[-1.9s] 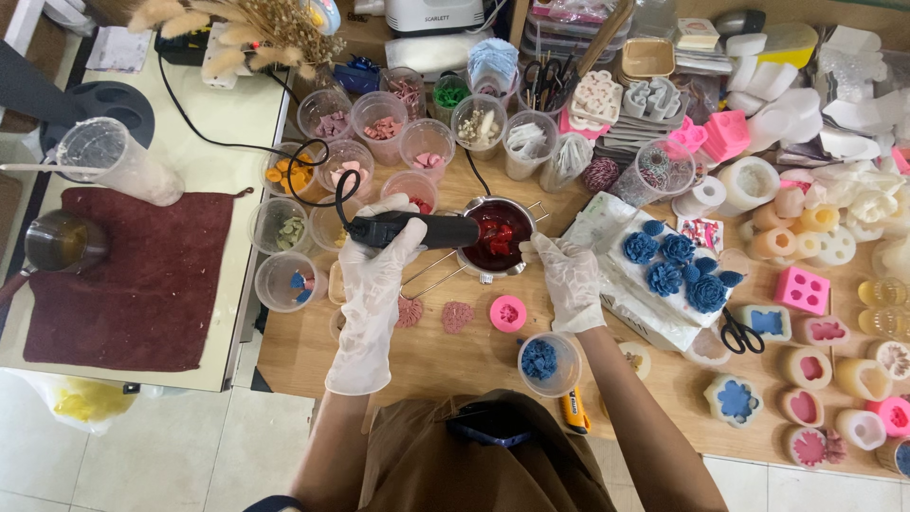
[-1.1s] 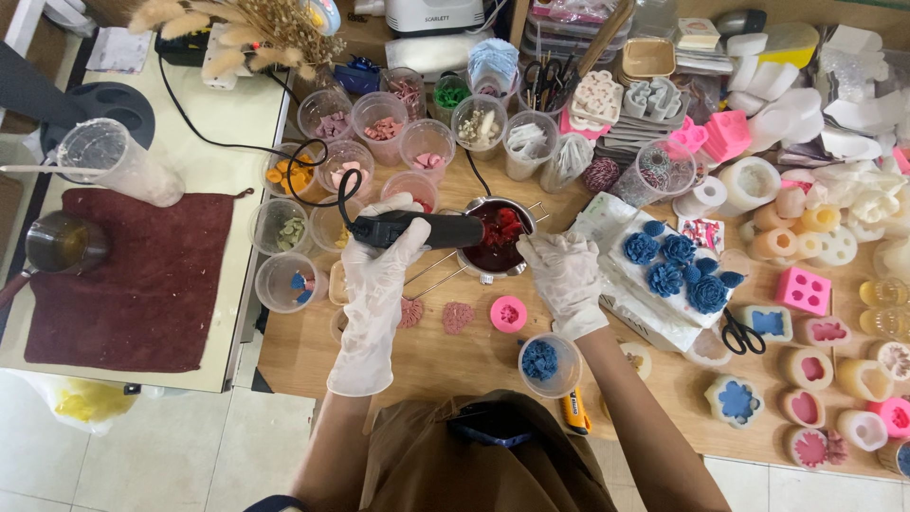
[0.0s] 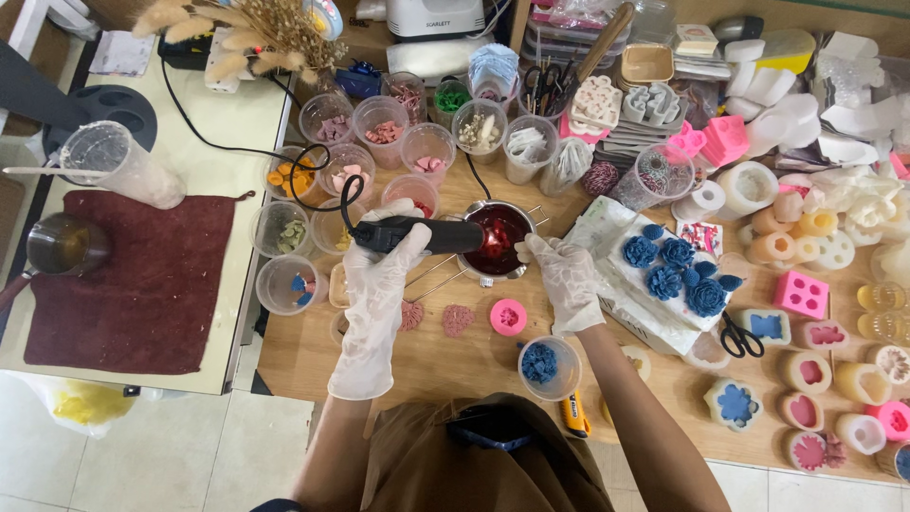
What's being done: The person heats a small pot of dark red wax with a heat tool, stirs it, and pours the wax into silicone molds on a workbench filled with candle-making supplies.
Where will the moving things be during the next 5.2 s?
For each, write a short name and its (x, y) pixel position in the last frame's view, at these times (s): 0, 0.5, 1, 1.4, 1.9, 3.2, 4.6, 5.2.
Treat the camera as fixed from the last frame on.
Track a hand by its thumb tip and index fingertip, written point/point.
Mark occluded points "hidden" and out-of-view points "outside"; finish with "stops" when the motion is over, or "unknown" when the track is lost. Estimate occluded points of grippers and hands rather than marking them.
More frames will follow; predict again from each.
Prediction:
right hand: (530, 238)/(522, 244) (516, 257)/(523, 263) (534, 241)/(524, 246) (523, 250)/(533, 240) (512, 232)/(505, 245) (514, 244)/(506, 252) (538, 233)/(528, 240) (526, 263)/(526, 244)

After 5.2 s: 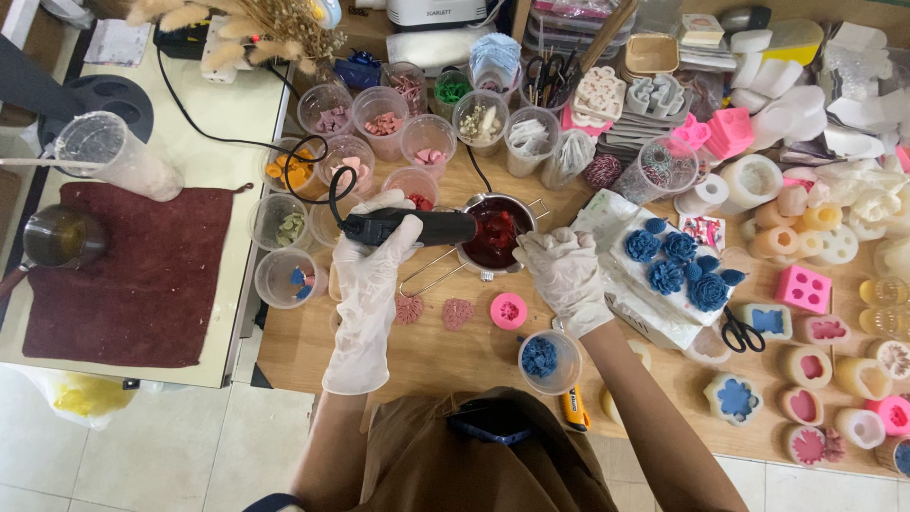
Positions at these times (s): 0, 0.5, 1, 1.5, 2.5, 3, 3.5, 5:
black heat gun: (411, 228) (413, 228) (411, 226) (409, 228) (410, 225) (408, 226) (410, 225) (440, 218)
left hand: (414, 227)/(396, 199) (415, 228)/(398, 200) (416, 227)/(397, 199) (412, 227)/(395, 199) (413, 225)/(394, 196) (412, 225)/(393, 197) (414, 224)/(396, 196) (451, 218)/(435, 187)
right hand: (525, 260)/(525, 241) (518, 270)/(513, 250) (544, 257)/(532, 241) (535, 243)/(524, 245) (521, 275)/(508, 254) (529, 235)/(519, 243) (525, 237)/(533, 235) (531, 239)/(525, 245)

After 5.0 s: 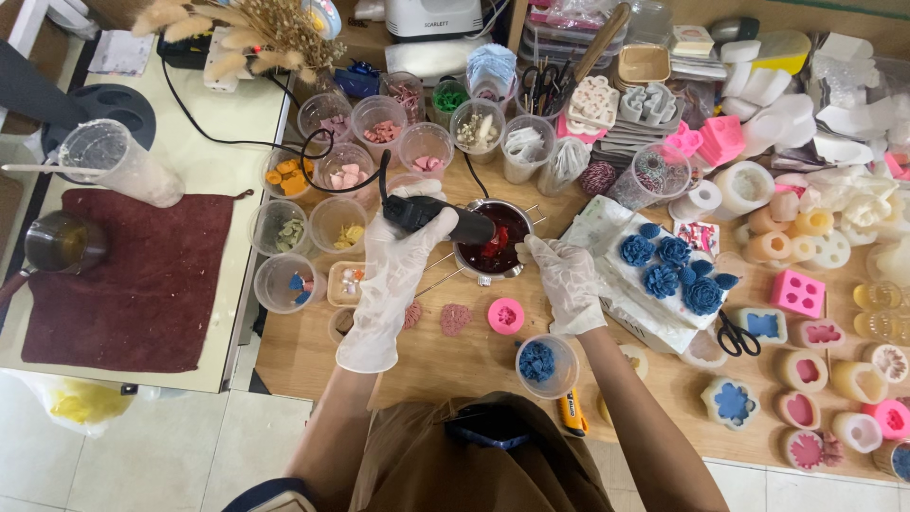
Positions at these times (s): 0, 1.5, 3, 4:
black heat gun: (439, 220) (427, 241) stops
thin metal stirring spoon: (522, 246) (520, 269) stops
left hand: (450, 220)/(434, 190) (436, 240)/(420, 212) stops
right hand: (529, 242)/(524, 248) (522, 277)/(529, 277) (522, 277)/(547, 297) (523, 275)/(542, 295)

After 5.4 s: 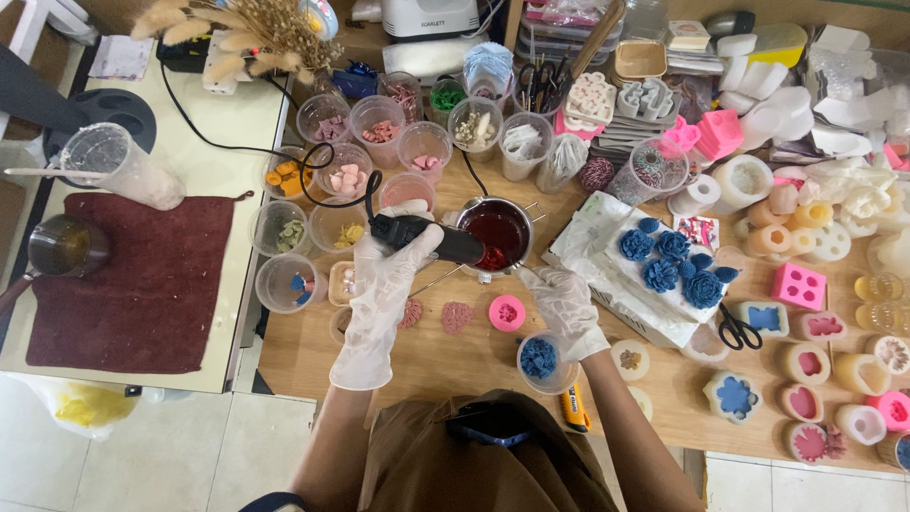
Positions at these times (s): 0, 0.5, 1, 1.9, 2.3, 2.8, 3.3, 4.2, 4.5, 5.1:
right hand: (522, 275)/(532, 282) (522, 276)/(537, 289) (520, 276)/(528, 274) (520, 276)/(535, 287) (521, 276)/(538, 290) (521, 275)/(533, 284) (522, 276)/(531, 278) (519, 250)/(527, 261) (529, 254)/(524, 268) (532, 258)/(527, 265)

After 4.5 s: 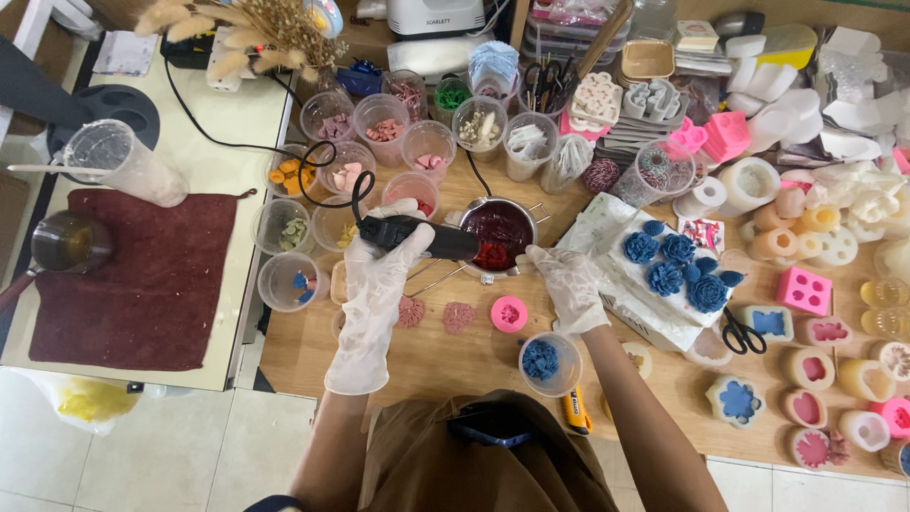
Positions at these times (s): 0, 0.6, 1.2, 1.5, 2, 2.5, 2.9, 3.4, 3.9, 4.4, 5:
right hand: (531, 250)/(525, 263) (533, 254)/(529, 261) (513, 244)/(510, 253) (525, 244)/(518, 255) (519, 247)/(526, 242) (523, 249)/(519, 263) (532, 249)/(525, 260) (518, 247)/(528, 246) (529, 246)/(526, 263) (533, 253)/(531, 270) (534, 257)/(534, 277)

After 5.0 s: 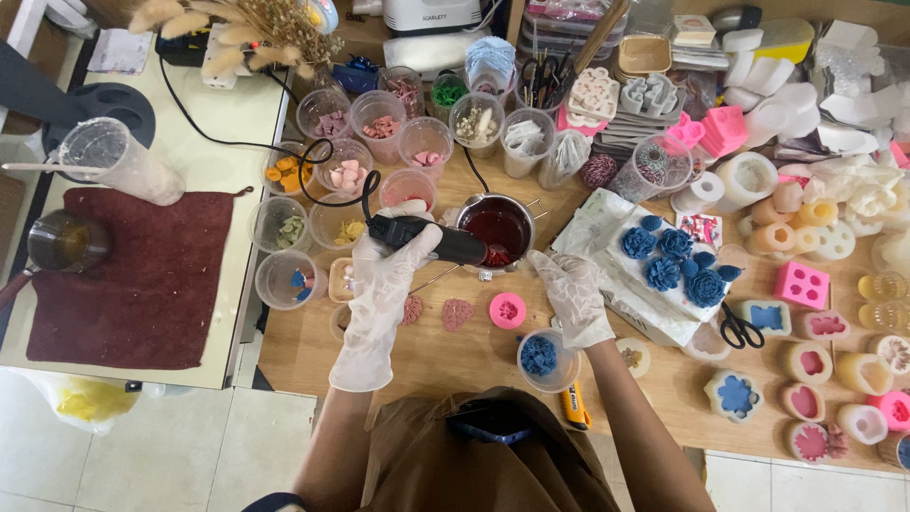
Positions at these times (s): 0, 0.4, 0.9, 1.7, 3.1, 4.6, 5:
black heat gun: (428, 239) (428, 237) (427, 237) (426, 237) (442, 219) stops
left hand: (433, 233)/(417, 207) (433, 231)/(417, 205) (433, 232)/(417, 205) (431, 231)/(416, 205) (452, 208)/(438, 185) stops

